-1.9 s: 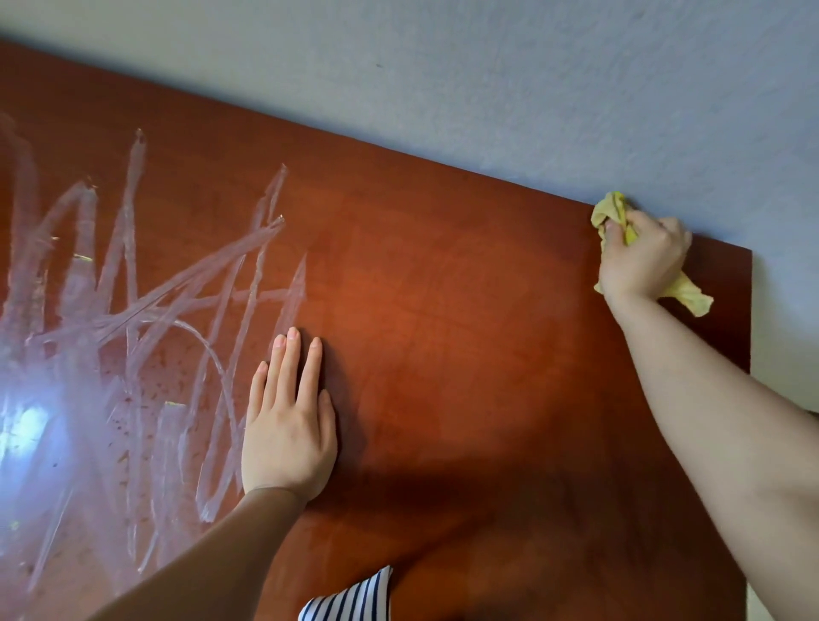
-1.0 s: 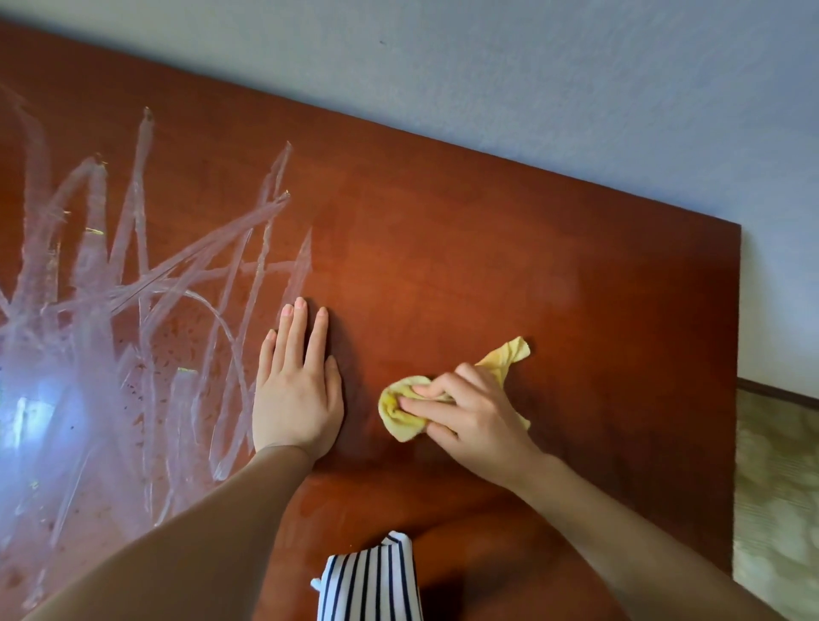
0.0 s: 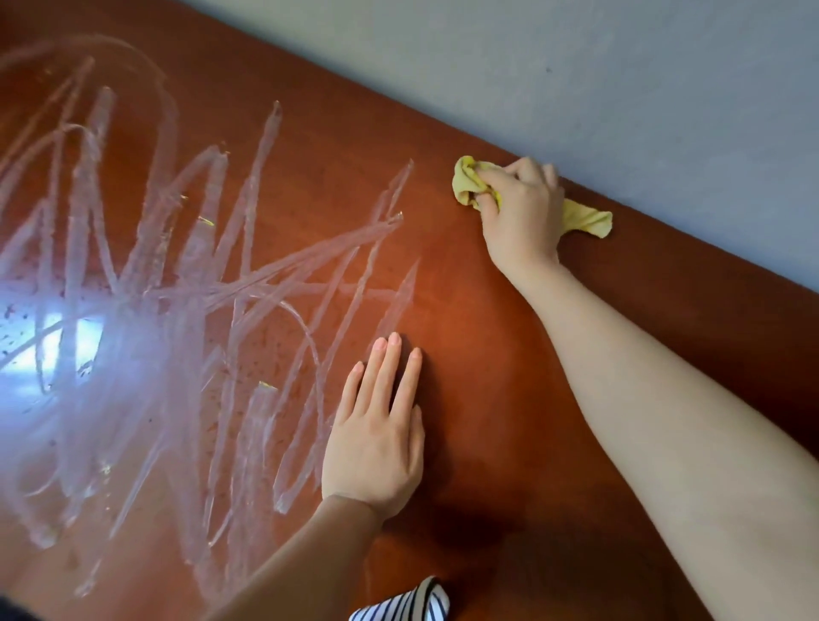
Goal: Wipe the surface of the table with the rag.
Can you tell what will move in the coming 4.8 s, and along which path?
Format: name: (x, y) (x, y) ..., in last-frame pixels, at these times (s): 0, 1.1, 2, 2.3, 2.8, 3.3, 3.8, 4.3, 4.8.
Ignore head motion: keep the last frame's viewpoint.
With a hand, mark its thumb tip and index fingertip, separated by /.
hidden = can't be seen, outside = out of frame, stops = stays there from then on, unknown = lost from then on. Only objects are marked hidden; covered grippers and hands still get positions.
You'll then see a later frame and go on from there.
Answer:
yellow rag: (518, 201) (594, 344) (407, 425) (512, 441) (592, 277) (452, 323) (474, 524) outside outside
left hand: (414, 402)/(411, 346) (412, 474)/(414, 429) (364, 556)/(374, 500) (364, 555)/(373, 499) (366, 553)/(375, 498) (375, 558)/(378, 498) (396, 591)/(386, 502) outside outside/(152, 584)
right hand: (481, 195)/(476, 168) (570, 331)/(564, 302) (383, 450)/(362, 414) (495, 450)/(474, 418) (565, 253)/(571, 223) (426, 331)/(409, 302) (438, 514)/(436, 481) outside outside

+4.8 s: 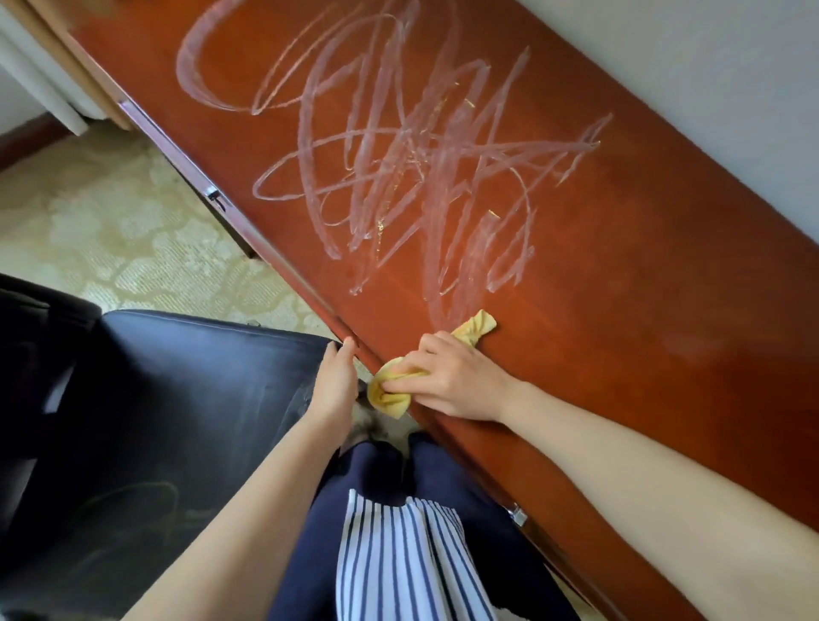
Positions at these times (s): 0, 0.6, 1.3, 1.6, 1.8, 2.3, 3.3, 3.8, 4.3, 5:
yellow rag: (422, 366) (483, 397) (451, 276) (458, 290) (480, 341) (572, 300) (502, 320) (575, 247) (458, 219) (509, 354)
left hand: (353, 336)/(350, 335) (366, 310)/(367, 336) (371, 321)/(365, 344) (377, 321)/(332, 294) (411, 312)/(406, 279) (425, 302)/(419, 267) (421, 301)/(417, 266) (422, 302)/(419, 268) (418, 309)/(420, 268) (435, 300)/(431, 273)
right hand: (411, 382)/(386, 377) (471, 411)/(444, 399) (433, 276)/(417, 258) (435, 298)/(426, 269) (463, 351)/(445, 328) (557, 293)/(547, 272) (489, 331)/(467, 316) (562, 240)/(550, 222) (437, 219)/(424, 201) (487, 355)/(488, 322)

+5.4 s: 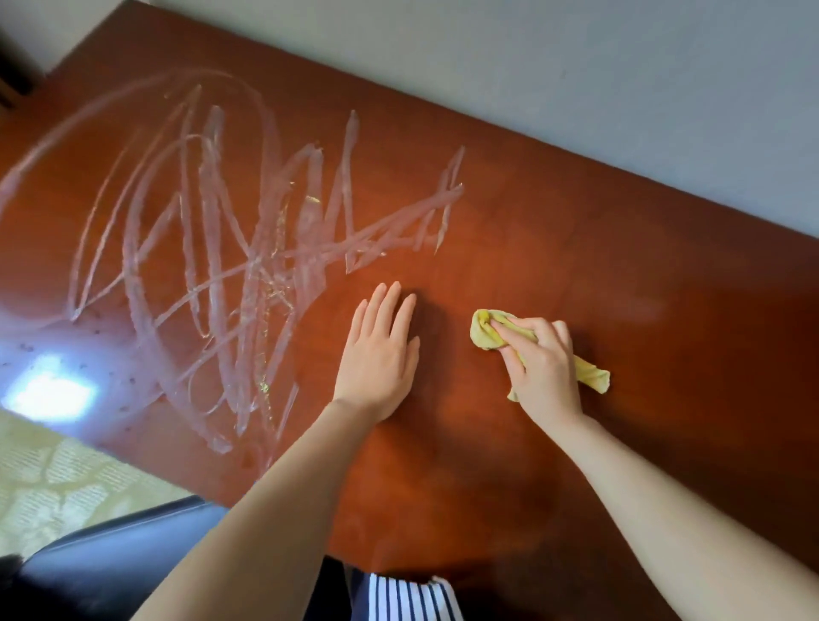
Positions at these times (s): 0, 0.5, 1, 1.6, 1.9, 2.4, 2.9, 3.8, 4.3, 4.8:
yellow rag: (525, 350) (524, 192) (466, 225) (551, 171) (477, 146) (446, 234) (509, 182) (376, 213) (475, 203) (507, 141)
left hand: (411, 334)/(404, 297) (412, 296)/(401, 260) (411, 295)/(403, 267) stops
right hand: (505, 348)/(499, 318) (507, 171)/(508, 149) (455, 237)/(434, 219) (534, 162)/(529, 146) (457, 137)/(450, 122) (434, 246)/(413, 239) (498, 184)/(484, 166) (367, 221)/(343, 227) (468, 211)/(445, 198) (492, 120)/(490, 101)

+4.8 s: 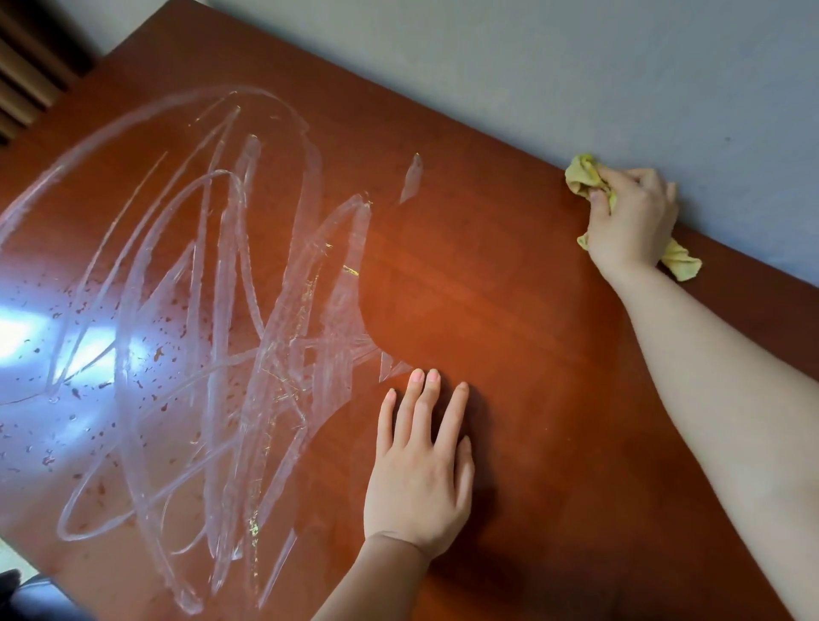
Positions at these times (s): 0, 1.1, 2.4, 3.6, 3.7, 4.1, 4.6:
yellow rag: (617, 215) (710, 395) (579, 572) (477, 286) (438, 303) (345, 439) outside
left hand: (461, 434)/(458, 382) (461, 433)/(454, 381) (461, 432)/(451, 379) (477, 451)/(472, 389) (461, 473)/(462, 416) outside/(278, 620) outside
right hand: (601, 186)/(601, 158) (689, 397)/(662, 367) (556, 578)/(526, 568) (449, 278)/(434, 251) (410, 306)/(390, 281) (321, 456)/(291, 433) outside

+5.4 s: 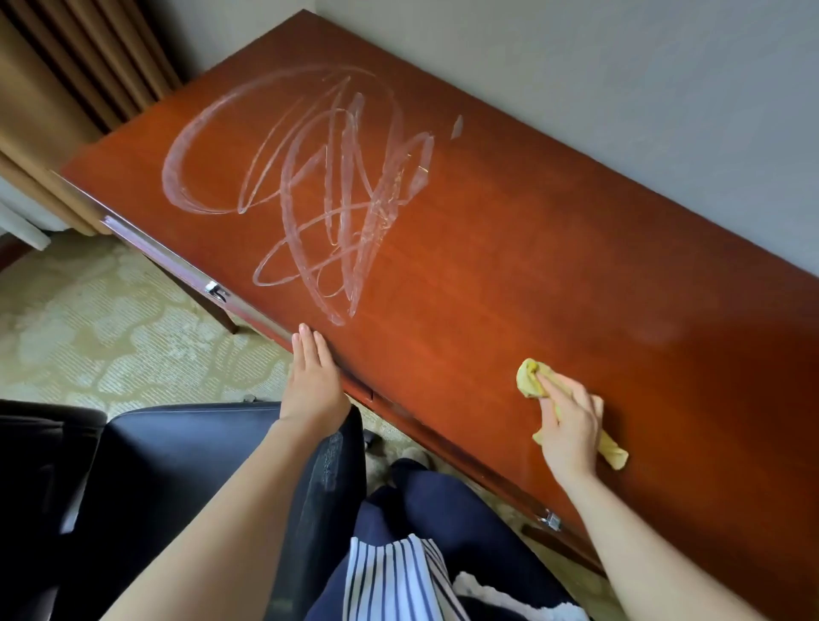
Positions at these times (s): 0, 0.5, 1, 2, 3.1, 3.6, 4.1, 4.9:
yellow rag: (558, 407) (521, 288) (445, 329) (389, 74) (415, 64) outside outside outside
left hand: (318, 386)/(306, 329) (324, 376)/(308, 324) (327, 357)/(308, 321) (389, 32)/(398, 46) outside/(414, 27) outside outside outside
right hand: (543, 402)/(539, 373) (504, 283)/(492, 261) (433, 337)/(408, 321) (401, 56)/(406, 40) (427, 40)/(425, 15) outside outside outside

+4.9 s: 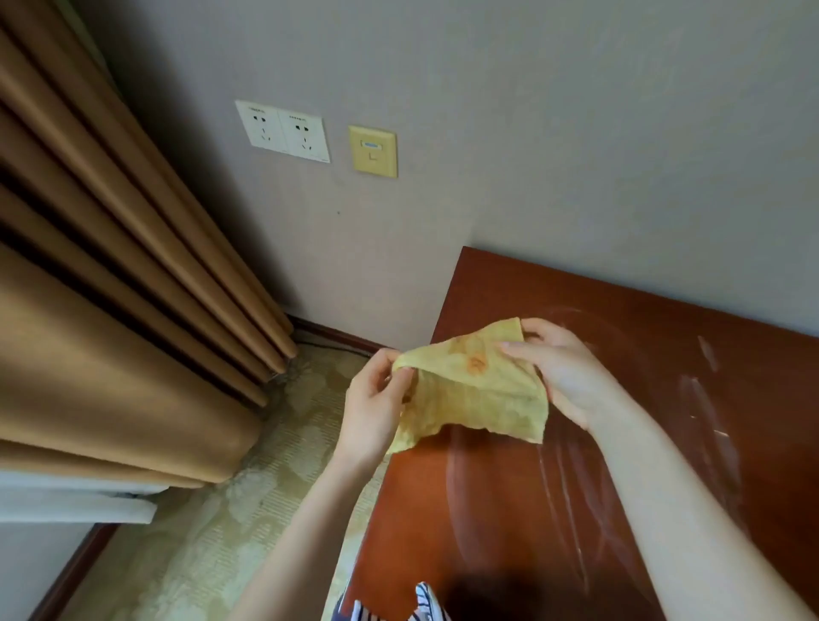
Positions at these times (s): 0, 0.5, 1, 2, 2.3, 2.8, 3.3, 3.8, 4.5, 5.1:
yellow rag: (471, 387) (469, 338) (424, 461) outside (473, 613) outside outside (429, 590) (527, 574) (406, 535)
left hand: (408, 369)/(419, 374) (454, 297)/(468, 306) (449, 377)/(458, 366) (383, 614)/(409, 479) outside/(407, 482) outside/(408, 484) outside/(410, 486) (347, 594)/(408, 482) (324, 559)/(349, 484) (324, 528)/(339, 463)
right hand: (493, 344)/(491, 328) (451, 333)/(458, 262) (463, 441)/(434, 420) outside (447, 584)/(455, 558) outside (606, 599)/(614, 568) (416, 597)/(394, 558) (526, 571)/(516, 529) (378, 546)/(359, 518)

